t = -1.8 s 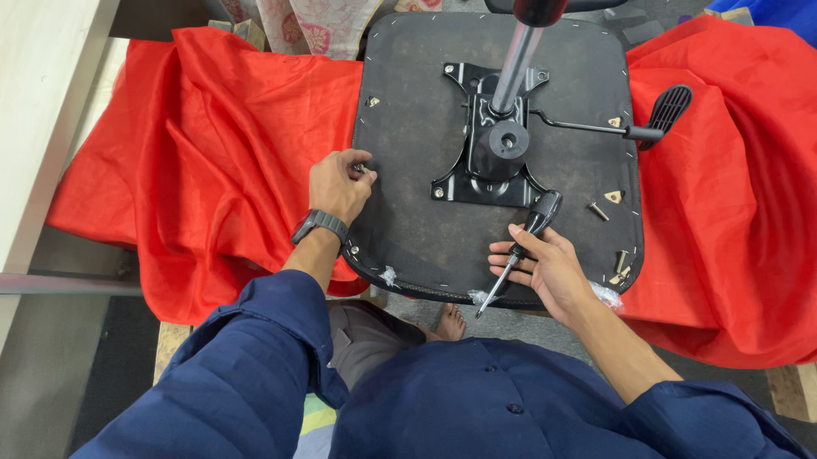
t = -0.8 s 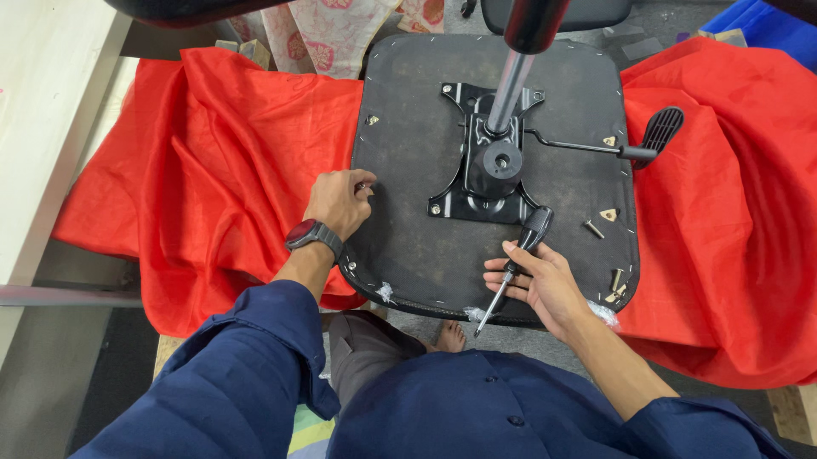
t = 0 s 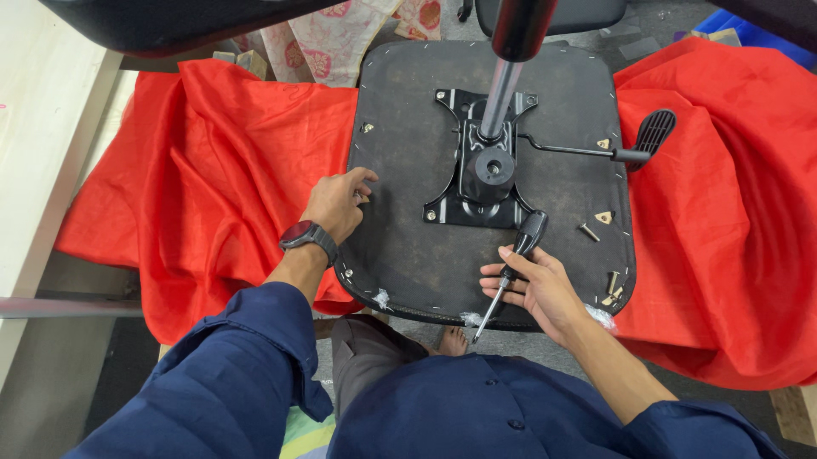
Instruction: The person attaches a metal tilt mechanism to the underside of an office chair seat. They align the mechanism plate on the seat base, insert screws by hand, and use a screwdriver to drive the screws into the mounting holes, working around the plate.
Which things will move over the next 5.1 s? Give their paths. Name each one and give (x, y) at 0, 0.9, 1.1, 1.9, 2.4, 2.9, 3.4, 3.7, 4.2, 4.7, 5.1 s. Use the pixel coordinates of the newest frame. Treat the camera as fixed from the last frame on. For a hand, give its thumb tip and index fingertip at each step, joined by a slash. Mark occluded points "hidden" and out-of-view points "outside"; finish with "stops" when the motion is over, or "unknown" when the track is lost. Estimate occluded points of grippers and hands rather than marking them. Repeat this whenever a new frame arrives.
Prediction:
black-handled screwdriver: (512, 269) (512, 269) (513, 267) (514, 269) (512, 263) (488, 244) (455, 207) (445, 203) (416, 212) (418, 211) (429, 211)
left hand: (354, 197)/(374, 177) (362, 197)/(371, 179) (363, 197)/(356, 180) (361, 197)/(370, 176) (406, 186)/(410, 171) (499, 184)/(497, 174) (423, 134)/(438, 123) (397, 129)/(426, 130) (354, 127)/(383, 152) (384, 135)/(379, 141) (378, 135)/(420, 159)
right hand: (506, 248)/(504, 255) (506, 248)/(506, 254) (507, 247)/(507, 255) (507, 248)/(506, 256) (502, 250)/(496, 252) (473, 230)/(466, 223) (462, 249)/(449, 241) (460, 248)/(446, 243) (455, 266)/(445, 260) (454, 269)/(451, 264) (455, 269)/(455, 263)

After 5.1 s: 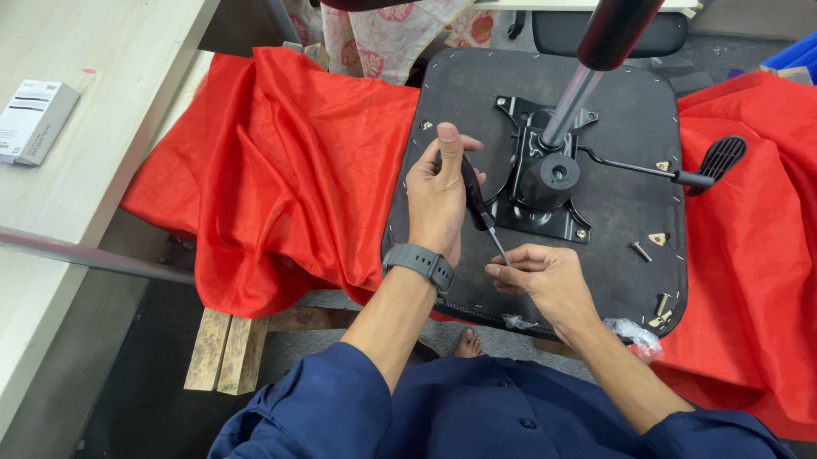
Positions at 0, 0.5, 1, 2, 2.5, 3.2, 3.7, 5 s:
black-handled screwdriver: (479, 208) (482, 208) (442, 175) (374, 146) (378, 146) (388, 136) (393, 131) (399, 132)
left hand: (446, 127)/(477, 156) (473, 134)/(461, 148) (387, 86)/(417, 128) (340, 68)/(355, 109) (340, 71)/(356, 108) (383, 52)/(376, 89) (377, 61)/(384, 63) (372, 62)/(389, 100)

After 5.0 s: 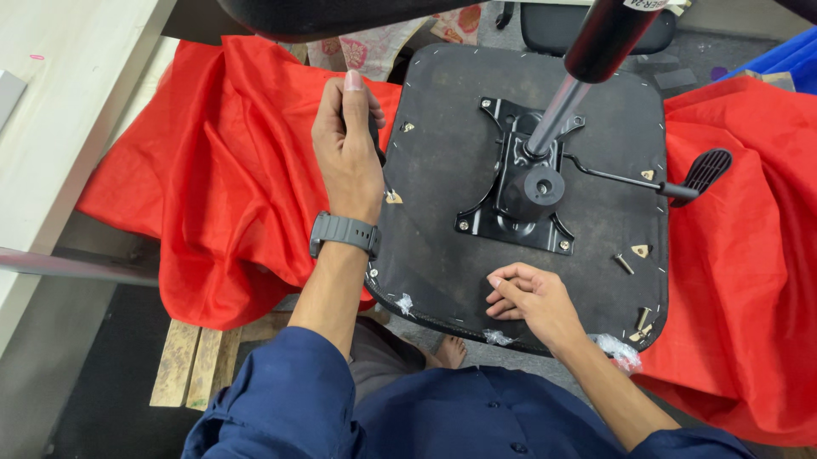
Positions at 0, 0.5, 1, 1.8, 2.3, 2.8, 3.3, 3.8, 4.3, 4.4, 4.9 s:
black-handled screwdriver: (379, 150) (383, 147) (385, 150) (372, 159) (389, 164) (382, 158) (365, 164) (369, 163) (371, 162) (371, 163) (379, 157)
left hand: (349, 77)/(369, 116) (362, 81)/(373, 99) (358, 82)/(388, 94) (353, 97)/(359, 115) (388, 109)/(401, 123) (370, 95)/(382, 103) (333, 92)/(359, 140) (345, 96)/(349, 113) (338, 93)/(366, 111) (341, 96)/(367, 126) (381, 98)/(377, 121)

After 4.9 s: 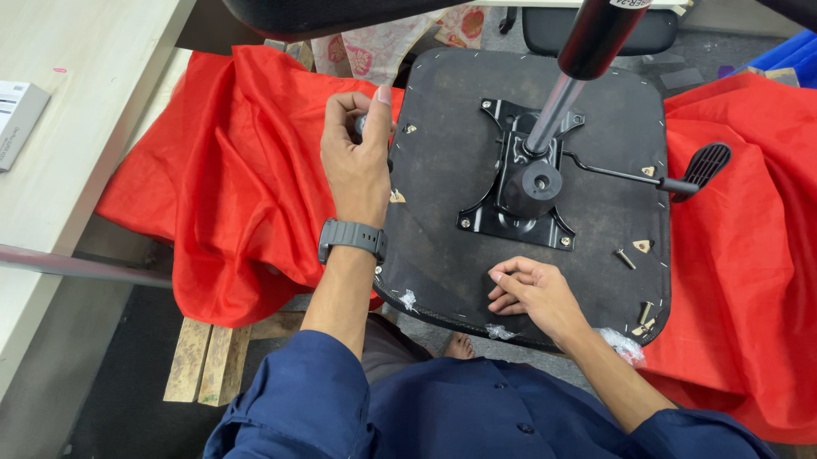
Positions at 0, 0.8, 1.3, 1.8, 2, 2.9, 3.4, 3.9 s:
black-handled screwdriver: (380, 150) (395, 142) (385, 150) (381, 154) (382, 155) (377, 158) (371, 158) (380, 155)
left hand: (382, 93)/(379, 117) (383, 88)/(404, 91) (368, 98)/(383, 126) (358, 88)/(363, 108) (372, 93)/(373, 111) (359, 86)/(362, 117) (353, 92)/(360, 125) (376, 94)/(361, 104)

